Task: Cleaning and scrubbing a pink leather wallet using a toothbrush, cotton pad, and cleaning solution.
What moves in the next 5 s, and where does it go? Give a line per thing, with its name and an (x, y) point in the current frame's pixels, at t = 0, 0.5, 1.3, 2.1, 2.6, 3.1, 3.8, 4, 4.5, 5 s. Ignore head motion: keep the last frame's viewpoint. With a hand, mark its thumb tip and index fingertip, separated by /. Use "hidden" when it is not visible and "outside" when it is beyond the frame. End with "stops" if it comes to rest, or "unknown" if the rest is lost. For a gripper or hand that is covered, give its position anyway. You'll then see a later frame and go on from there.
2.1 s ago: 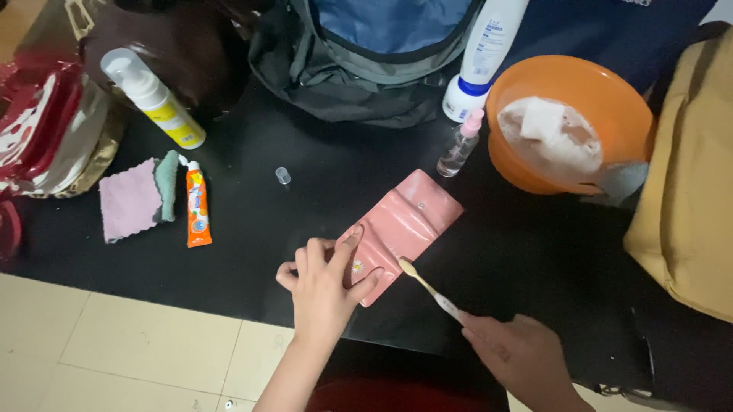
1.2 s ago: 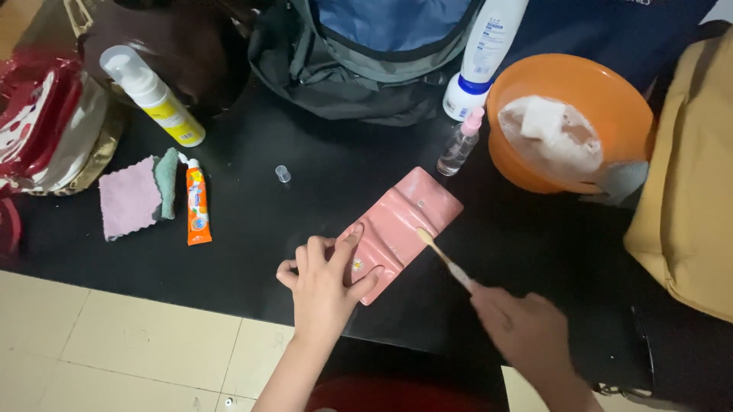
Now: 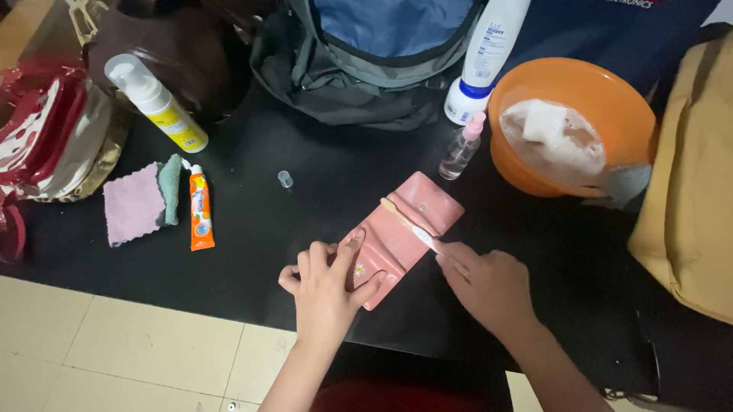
white and beige toothbrush: (426, 238) (431, 240) (452, 279) (424, 249) (418, 251) (421, 246) (443, 249) (443, 252) (455, 259) (457, 275)
right hand: (445, 262)/(440, 245) (451, 265)/(444, 252) (471, 309)/(472, 297) (443, 272)/(435, 260) (435, 277)/(426, 258) (441, 271)/(432, 253) (464, 278)/(455, 259) (461, 282)/(461, 270) (476, 291)/(470, 271) (480, 310)/(470, 285)

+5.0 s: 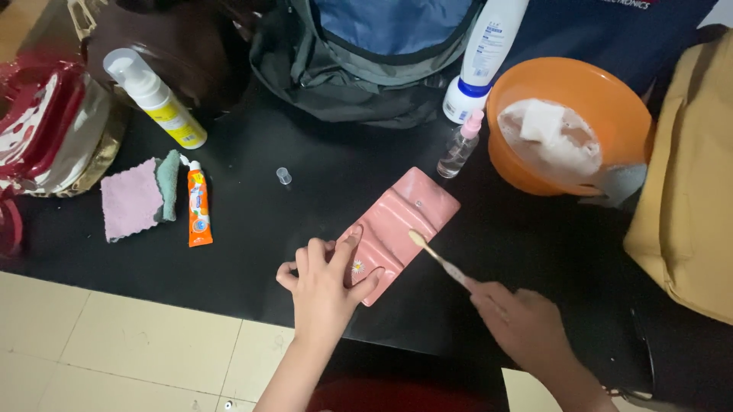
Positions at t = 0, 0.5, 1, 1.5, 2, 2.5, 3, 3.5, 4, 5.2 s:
pink leather wallet: (395, 233) (396, 234) (396, 233) (396, 234) (396, 234) (395, 233) (396, 233) (397, 233) (393, 219) (392, 214)
white and beige toothbrush: (455, 272) (456, 279) (446, 270) (449, 256) (446, 251) (430, 237) (421, 261) (408, 267) (399, 248) (415, 266)
left hand: (378, 269)/(355, 235) (379, 271)/(356, 235) (379, 271)/(356, 234) (381, 271)/(356, 235) (379, 271)/(356, 234) (382, 273)/(357, 235) (379, 267)/(344, 245) (381, 267)/(346, 243) (373, 248)/(347, 227) (366, 244)/(346, 214)
right hand: (478, 307)/(468, 282) (482, 313)/(472, 292) (469, 303)/(459, 278) (467, 291)/(461, 266) (465, 284)/(456, 254) (449, 267)/(438, 237) (444, 274)/(425, 257) (429, 290)/(423, 296) (416, 270)/(398, 246) (436, 292)/(419, 267)

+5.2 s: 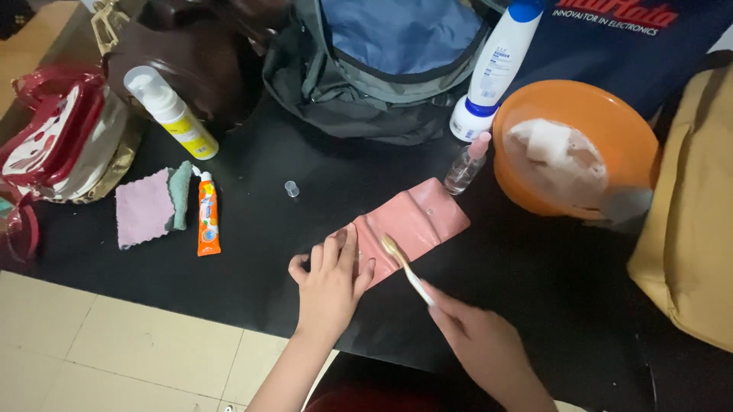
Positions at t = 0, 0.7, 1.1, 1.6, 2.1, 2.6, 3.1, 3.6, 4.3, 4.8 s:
white and beige toothbrush: (417, 285) (394, 257) (410, 283) (407, 277) (422, 291) (401, 266) (404, 271) (419, 275) (446, 280) (420, 305)
right hand: (436, 312)/(420, 285) (409, 285)/(398, 254) (426, 312)/(415, 287) (425, 304)/(408, 275) (442, 324)/(429, 286) (418, 299)/(405, 264) (421, 305)/(408, 275) (436, 310)/(426, 282) (466, 316)/(456, 283) (445, 341)/(433, 305)

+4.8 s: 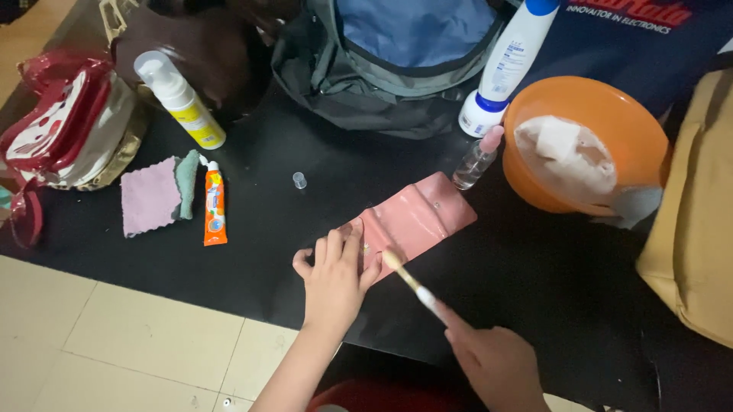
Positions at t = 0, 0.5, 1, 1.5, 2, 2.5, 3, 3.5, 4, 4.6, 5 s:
pink leather wallet: (402, 224) (389, 214) (393, 219) (394, 220) (367, 227) stops
white and beige toothbrush: (427, 299) (420, 282) (444, 285) (439, 285) (442, 278) (446, 291) (446, 289) (647, 198) (630, 136) (667, 179) (631, 147)
left hand: (378, 254)/(358, 224) (369, 283)/(360, 253) (367, 274)/(361, 258) (361, 276)/(361, 258) (396, 325)/(411, 307) (377, 277)/(379, 265) (383, 275)/(377, 279) (384, 279)/(383, 279) stops
right hand: (452, 334)/(440, 298) (439, 317)/(431, 286) (472, 314)/(458, 284) (469, 314)/(451, 287) (468, 309)/(454, 282) (471, 325)/(458, 294) (468, 327)/(457, 295) (671, 233)/(670, 216) (651, 141)/(638, 134) (690, 160)/(728, 182) (671, 140)/(681, 177)

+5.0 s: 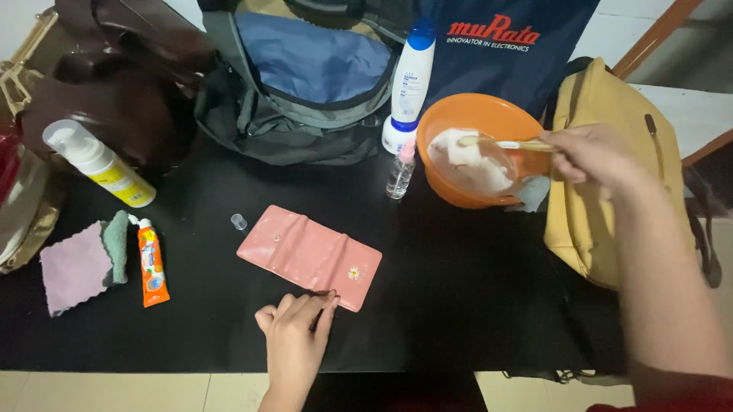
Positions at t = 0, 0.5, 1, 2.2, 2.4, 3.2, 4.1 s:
white and beige toothbrush: (515, 145) (482, 154) (527, 176) (364, 248) (358, 267) (400, 286) (406, 301)
left hand: (335, 305)/(335, 303) (337, 305)/(332, 303) (338, 304)/(335, 301) (335, 299)/(335, 301) (334, 299)/(335, 301) (337, 296)/(334, 306) (327, 283)/(323, 285)
right hand: (542, 136)/(555, 164) (491, 143)/(502, 172) (552, 179)/(537, 182) (385, 269)/(374, 247) (384, 282)/(372, 273) (427, 313)/(413, 293) (438, 333)/(420, 312)

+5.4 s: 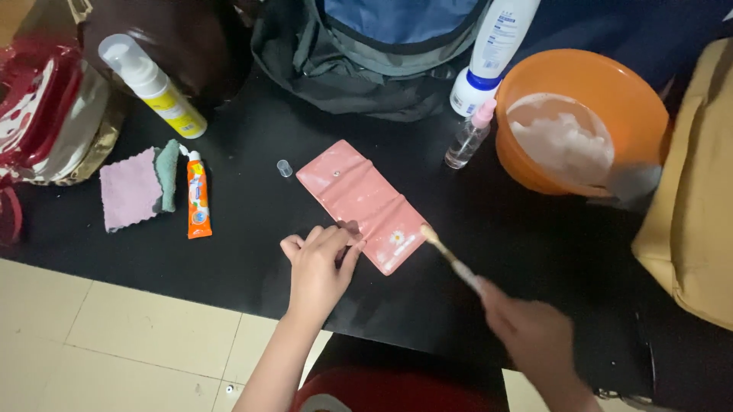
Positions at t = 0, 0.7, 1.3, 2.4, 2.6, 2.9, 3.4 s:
pink leather wallet: (364, 206) (366, 206) (367, 206) (349, 224) (348, 223) (348, 224) (356, 224)
white and beige toothbrush: (465, 274) (454, 264) (428, 264) (400, 252) (413, 275) stops
left hand: (364, 244)/(357, 244) (364, 244)/(358, 249) (363, 242)/(358, 254) (378, 253)/(374, 258) (378, 262)/(375, 253) (368, 262)/(362, 181) (394, 250)/(362, 198)
right hand: (489, 309)/(477, 283) (470, 298)/(462, 273) (444, 301)/(438, 273) (413, 290)/(409, 256) (428, 313)/(425, 282) stops

